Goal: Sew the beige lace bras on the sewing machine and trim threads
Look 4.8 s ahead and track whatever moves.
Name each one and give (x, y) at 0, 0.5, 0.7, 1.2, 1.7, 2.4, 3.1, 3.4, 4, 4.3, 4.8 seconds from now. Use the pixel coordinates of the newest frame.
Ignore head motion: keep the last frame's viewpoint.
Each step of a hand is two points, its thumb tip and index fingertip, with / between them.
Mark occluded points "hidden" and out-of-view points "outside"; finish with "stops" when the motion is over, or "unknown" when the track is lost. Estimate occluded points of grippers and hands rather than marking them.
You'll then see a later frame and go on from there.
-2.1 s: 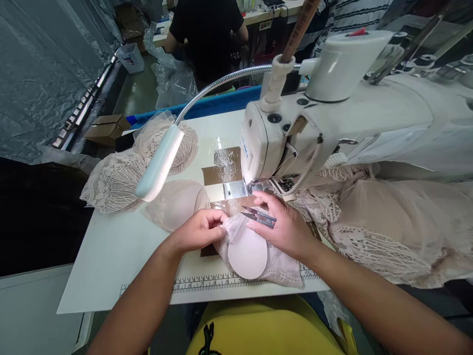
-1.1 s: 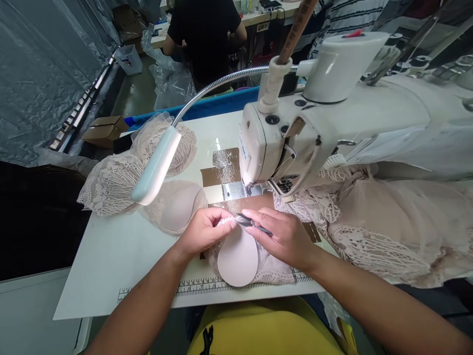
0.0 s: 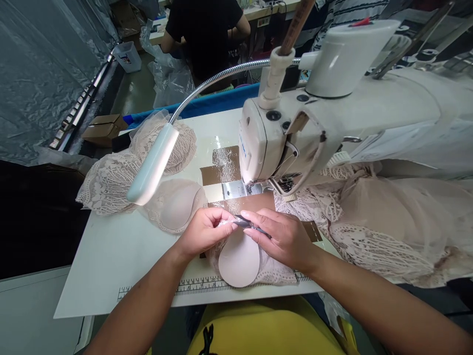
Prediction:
dark metal thread snips: (251, 225) (251, 225) (251, 225) (250, 224) (250, 224) (250, 225) (258, 222) (259, 220) (254, 220) (255, 215) (254, 226)
left hand: (238, 223)/(234, 227) (236, 223)/(230, 229) (238, 224)/(230, 230) (238, 225)/(230, 230) (238, 225)/(232, 230) (240, 225)/(232, 231) (240, 224)/(230, 230) (238, 220)/(237, 221) (231, 206)/(232, 213) (228, 203)/(231, 212) (244, 234)/(232, 232)
right hand: (250, 229)/(243, 213) (251, 228)/(243, 213) (250, 228)/(242, 212) (251, 228)/(242, 213) (250, 228)/(243, 212) (250, 229)/(243, 213) (254, 227)/(244, 214) (253, 223)/(244, 211) (248, 224)/(241, 216) (250, 218)/(244, 210) (247, 230)/(256, 235)

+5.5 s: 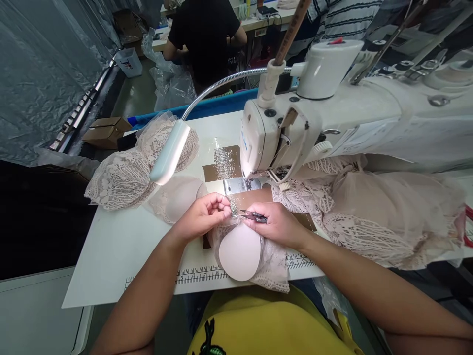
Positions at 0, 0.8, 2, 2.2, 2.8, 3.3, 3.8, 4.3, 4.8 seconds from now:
beige lace bra with padded cups: (224, 239) (219, 241) (215, 239) (220, 241) (223, 231) (224, 217) (237, 227) (233, 221) (222, 201)
dark metal thread snips: (253, 216) (253, 216) (267, 191) (274, 206) (299, 198) stops
left hand: (233, 213)/(228, 209) (228, 210)/(220, 219) (223, 222)/(224, 205) (229, 237)/(229, 226) (230, 198)/(223, 204) (239, 185)/(237, 187) (246, 211)/(247, 193) (243, 203)/(248, 185) (217, 212)/(204, 221)
right hand: (248, 220)/(251, 224) (247, 221)/(239, 212) (266, 197)/(263, 191) (262, 204)/(257, 202) (266, 228)/(266, 237) (254, 207)/(250, 203) (256, 206)/(252, 201) (257, 202)/(253, 198) (250, 223)/(251, 222)

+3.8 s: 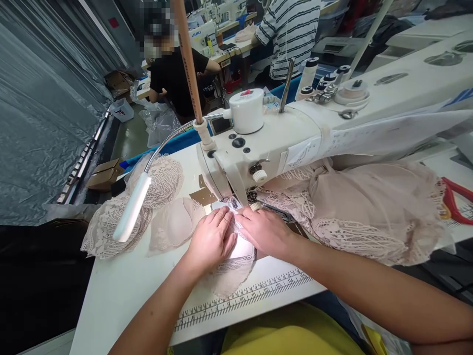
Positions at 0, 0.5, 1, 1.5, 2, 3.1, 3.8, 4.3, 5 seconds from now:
beige lace bra with padded cups: (229, 252) (224, 247) (209, 229) (211, 224) (210, 222) (210, 219) (200, 210) (202, 208) (204, 205)
left hand: (235, 234)/(234, 214) (230, 226)/(233, 206) (205, 241)/(196, 253) (219, 223)/(218, 218) (216, 224)/(215, 216) (216, 223)/(214, 216) (226, 229)/(237, 221) (224, 229)/(237, 216) (226, 226)/(235, 215)
right hand: (244, 226)/(240, 221) (244, 222)/(241, 218) (239, 246)/(242, 244) (246, 224)/(246, 227) (249, 221)/(242, 220) (242, 234)/(237, 232) (244, 225)/(243, 230) (251, 220)/(239, 217) (250, 219)/(240, 215)

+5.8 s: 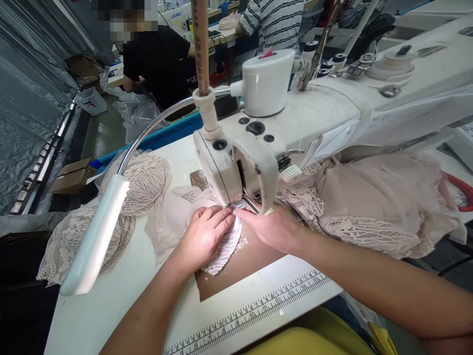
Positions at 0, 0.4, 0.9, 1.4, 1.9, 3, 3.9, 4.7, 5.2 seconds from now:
beige lace bra with padded cups: (197, 205) (196, 203) (195, 203) (187, 208) (194, 266) (214, 296) (213, 286) (212, 284) (216, 296)
dark metal thread snips: hidden hidden hidden hidden hidden (243, 244) (247, 241) (240, 239) (247, 254)
left hand: (223, 229)/(235, 217) (221, 225)/(233, 215) (224, 227)/(233, 216) (222, 225)/(229, 207) (231, 273)/(225, 250) (235, 267)/(229, 255) (212, 261)/(209, 260) (224, 257)/(222, 259) (235, 261)/(239, 256)
right hand: (253, 217)/(240, 214) (252, 217)/(239, 213) (254, 221)/(238, 217) (256, 208)/(252, 208) (273, 207)/(267, 207) (241, 258)/(244, 255) (245, 253)/(254, 253) (240, 242)/(234, 241) (241, 262)/(227, 253)

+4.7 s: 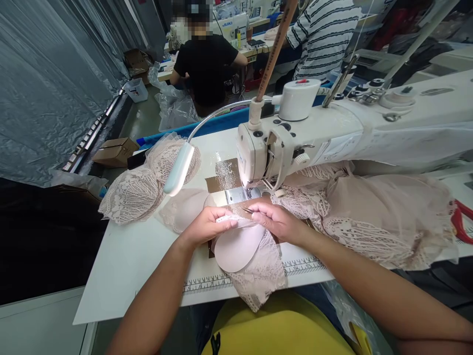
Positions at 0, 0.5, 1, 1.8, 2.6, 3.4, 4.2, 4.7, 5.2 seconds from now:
beige lace bra with padded cups: (225, 241) (227, 248) (228, 248) (235, 234) (242, 254) (243, 256) stops
dark metal thread snips: (253, 212) (257, 222) (255, 223) (264, 209) (237, 214) (242, 217) (239, 220) (242, 218) (240, 215)
left hand: (238, 222)/(234, 227) (246, 227)/(248, 228) (248, 231)/(241, 238) (202, 205)/(198, 189) (220, 215)/(220, 213) (233, 225)/(230, 232) (237, 230)/(224, 234) (217, 236)/(217, 231) (229, 224)/(227, 223)
right hand: (253, 215)/(246, 217) (250, 228)/(240, 222) (250, 229)/(243, 226) (258, 213)/(250, 206) (229, 222)/(239, 226) (238, 223)/(232, 219) (233, 224)/(233, 224) (234, 225)/(241, 230) (230, 220)/(235, 226)

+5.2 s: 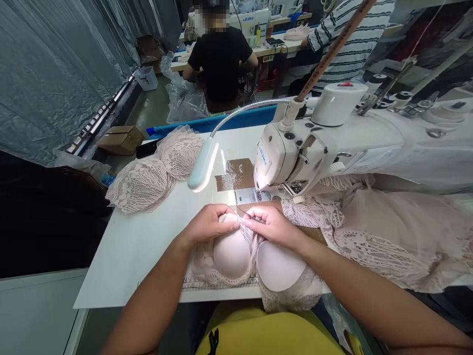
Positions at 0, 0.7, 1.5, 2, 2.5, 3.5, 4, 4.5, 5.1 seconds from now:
beige lace bra with padded cups: (256, 260) (256, 257) (257, 257) (257, 264) (254, 282) (253, 273) (169, 241) (154, 167) (171, 177)
dark metal thread snips: (253, 217) (254, 217) (250, 218) (257, 220) (256, 220) (311, 246) (224, 208) (307, 212) (404, 217)
left hand: (240, 225)/(237, 223) (243, 222)/(243, 225) (248, 228)/(235, 234) (220, 196)/(233, 211) (243, 230)/(245, 228) (242, 253)/(240, 235) (154, 221)/(165, 222) (157, 192)/(153, 175) (224, 236)/(225, 218)
right hand: (243, 221)/(246, 227) (248, 222)/(243, 219) (247, 220)/(246, 221) (248, 225)/(253, 229) (246, 228)/(248, 226) (296, 254)/(302, 249) (215, 210)/(212, 217) (203, 182)/(194, 184) (394, 217)/(396, 215)

